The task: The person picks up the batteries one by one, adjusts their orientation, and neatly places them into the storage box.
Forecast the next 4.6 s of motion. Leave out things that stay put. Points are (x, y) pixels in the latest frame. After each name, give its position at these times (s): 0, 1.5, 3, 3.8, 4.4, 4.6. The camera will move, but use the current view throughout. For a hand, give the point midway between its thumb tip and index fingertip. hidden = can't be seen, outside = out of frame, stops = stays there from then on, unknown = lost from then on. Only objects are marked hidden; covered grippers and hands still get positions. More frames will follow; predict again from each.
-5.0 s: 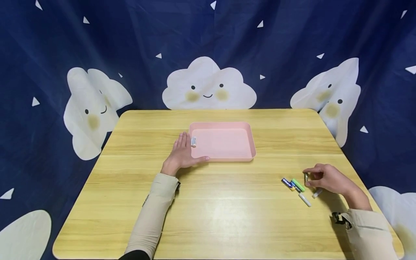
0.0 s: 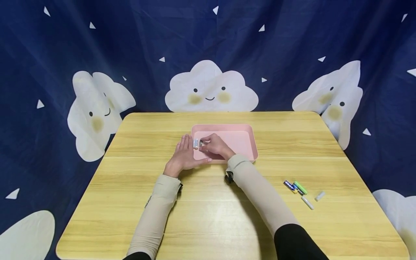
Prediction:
bright green battery: (300, 188) (300, 188) (300, 188) (300, 188) (304, 183) (306, 181)
right hand: (198, 145) (216, 141) (296, 180) (297, 190) (302, 185) (304, 183)

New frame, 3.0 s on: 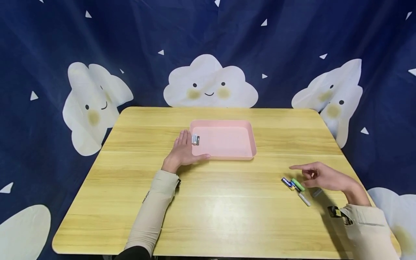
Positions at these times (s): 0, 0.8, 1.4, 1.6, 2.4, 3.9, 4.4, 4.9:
bright green battery: (298, 184) (298, 185) (302, 181) (304, 178) (292, 161) (236, 134) (221, 133) (210, 136)
right hand: (295, 177) (296, 188) (301, 182) (302, 181) (291, 164) (236, 135) (220, 134) (209, 137)

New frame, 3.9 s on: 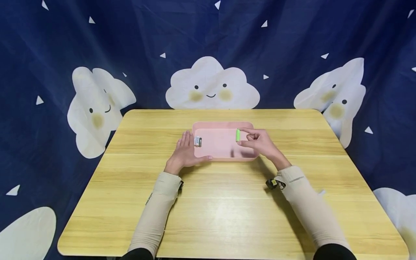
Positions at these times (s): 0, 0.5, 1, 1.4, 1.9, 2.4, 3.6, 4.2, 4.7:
bright green battery: (238, 135) (222, 134) (212, 137) (208, 138) (207, 142) (204, 142) stops
right hand: (237, 136) (221, 135) (210, 138) (207, 140) (205, 144) (202, 143) (213, 135) (243, 135) (276, 142)

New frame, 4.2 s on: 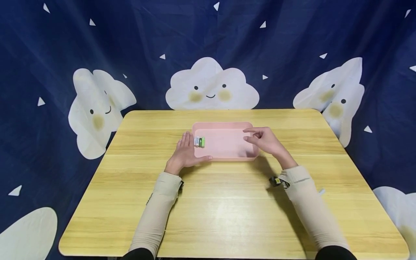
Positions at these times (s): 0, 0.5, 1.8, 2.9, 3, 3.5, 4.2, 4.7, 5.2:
pale gray battery: (321, 193) hidden (319, 192) (317, 190) (317, 190) (314, 180) (283, 148) (246, 134) (223, 133)
right hand: (243, 135) (275, 142) (319, 192) (314, 193) (314, 193) (312, 181) (281, 148) (245, 133) (222, 132)

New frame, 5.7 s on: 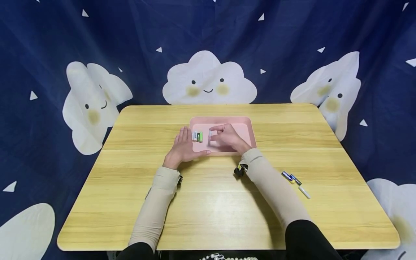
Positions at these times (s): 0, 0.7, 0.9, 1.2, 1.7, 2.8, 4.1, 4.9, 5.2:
blue and yellow battery: (287, 177) (287, 177) (287, 177) (287, 177) (287, 177) (287, 177) (288, 176) (279, 167) (273, 159)
right hand: (208, 135) (202, 139) (201, 139) (200, 140) (203, 135) (261, 141) (286, 179) (277, 169) (272, 161)

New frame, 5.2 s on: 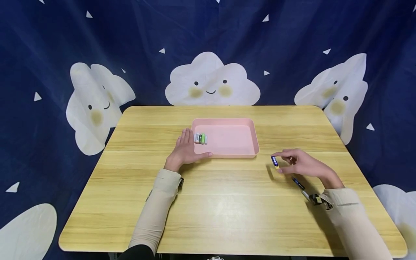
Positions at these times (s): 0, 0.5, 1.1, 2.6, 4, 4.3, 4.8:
blue and yellow battery: (276, 162) (260, 145) (238, 135) (213, 139) (209, 139) stops
right hand: (275, 164) (259, 146) (238, 135) (211, 141) (207, 140) (211, 138) (226, 136)

